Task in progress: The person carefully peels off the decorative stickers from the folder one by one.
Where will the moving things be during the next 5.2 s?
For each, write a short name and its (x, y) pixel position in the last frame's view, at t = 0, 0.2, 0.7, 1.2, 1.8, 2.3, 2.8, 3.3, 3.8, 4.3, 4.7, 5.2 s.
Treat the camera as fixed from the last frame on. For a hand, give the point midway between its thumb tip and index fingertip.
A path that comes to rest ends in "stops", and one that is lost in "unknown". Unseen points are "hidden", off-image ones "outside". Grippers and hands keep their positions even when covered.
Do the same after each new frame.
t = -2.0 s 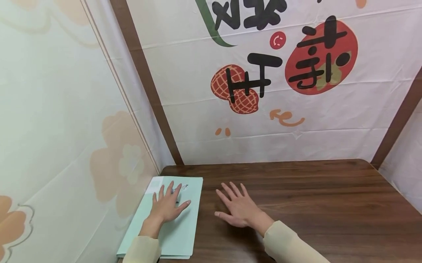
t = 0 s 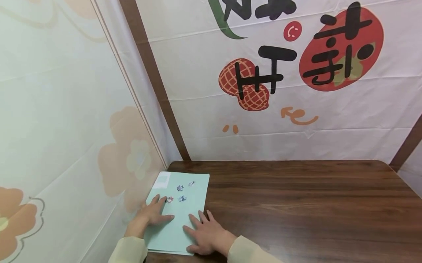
mint green folder: (175, 212) (175, 213) (184, 211) (193, 210) (210, 205) (219, 203) (230, 203) (240, 202) (248, 202) (257, 202) (262, 203) (265, 205)
blue and white cartoon sticker: (183, 198) (183, 198) (190, 198) (200, 197) (218, 193) (227, 192) (236, 192) (246, 191) (254, 190) (262, 191) (267, 192) (271, 193)
pink and purple cartoon sticker: (169, 199) (169, 199) (177, 199) (187, 198) (204, 194) (213, 193) (224, 192) (233, 192) (241, 192) (249, 192) (253, 193) (257, 194)
left hand: (161, 206) (161, 206) (168, 207) (175, 208) (189, 210) (198, 211) (209, 211) (218, 210) (227, 209) (234, 211) (239, 212) (243, 213)
right hand: (176, 237) (175, 238) (185, 237) (198, 235) unknown

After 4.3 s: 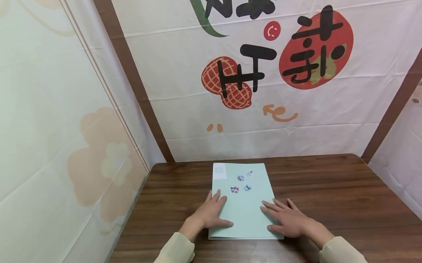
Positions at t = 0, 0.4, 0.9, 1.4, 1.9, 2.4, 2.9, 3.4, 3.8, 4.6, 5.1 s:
mint green folder: (243, 199) (247, 200) (251, 201) (254, 202) (256, 203) (258, 204) stops
blue and white cartoon sticker: (247, 188) (252, 188) (256, 189) (258, 190) (260, 191) (262, 192) stops
pink and purple cartoon sticker: (235, 190) (239, 190) (243, 191) (246, 192) (247, 193) (249, 194) stops
left hand: (221, 209) (226, 210) (230, 211) (233, 213) (235, 214) (236, 216) unknown
right hand: (254, 216) (260, 216) (263, 218) (267, 220) unknown

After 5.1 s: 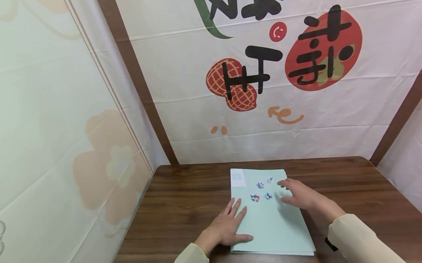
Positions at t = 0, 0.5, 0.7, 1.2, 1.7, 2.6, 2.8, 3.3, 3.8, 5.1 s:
blue and white cartoon sticker: (268, 197) (268, 197) (268, 197) (268, 197) (268, 196) (268, 197) (269, 196) (269, 196) (270, 194) (292, 196)
right hand: (269, 192) (265, 190) (265, 191) (263, 194) (263, 196) (263, 193) (263, 193) (264, 193) (266, 192) (286, 194)

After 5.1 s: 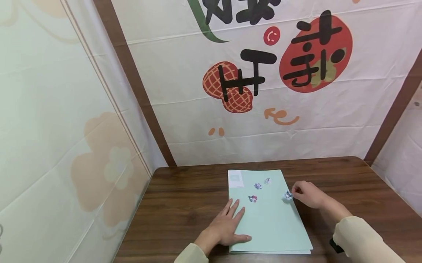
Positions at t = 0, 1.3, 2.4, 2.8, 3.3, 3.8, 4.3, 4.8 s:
blue and white cartoon sticker: (288, 196) (328, 194) stops
right hand: (283, 193) (324, 193) (324, 196) (324, 196) (323, 193) (322, 194) (323, 193) (321, 189)

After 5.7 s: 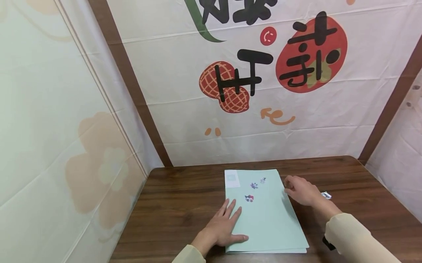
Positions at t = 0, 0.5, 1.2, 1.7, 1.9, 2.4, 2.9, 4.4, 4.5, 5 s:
right hand: (276, 187) (261, 191) (252, 194) (245, 195) stops

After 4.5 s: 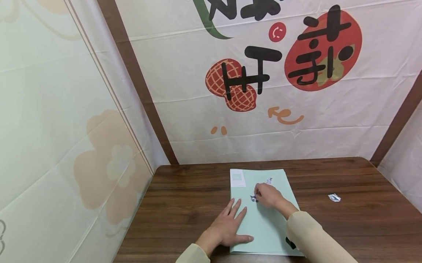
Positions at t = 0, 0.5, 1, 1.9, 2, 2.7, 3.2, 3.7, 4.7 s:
pink and purple cartoon sticker: (255, 199) (254, 199) (255, 198) (256, 197) (256, 196) (267, 201) (288, 200) (303, 202) (328, 205)
right hand: (247, 195) (247, 195) (248, 195) (249, 193) (249, 193) (260, 198) (280, 197) (295, 199) (321, 202)

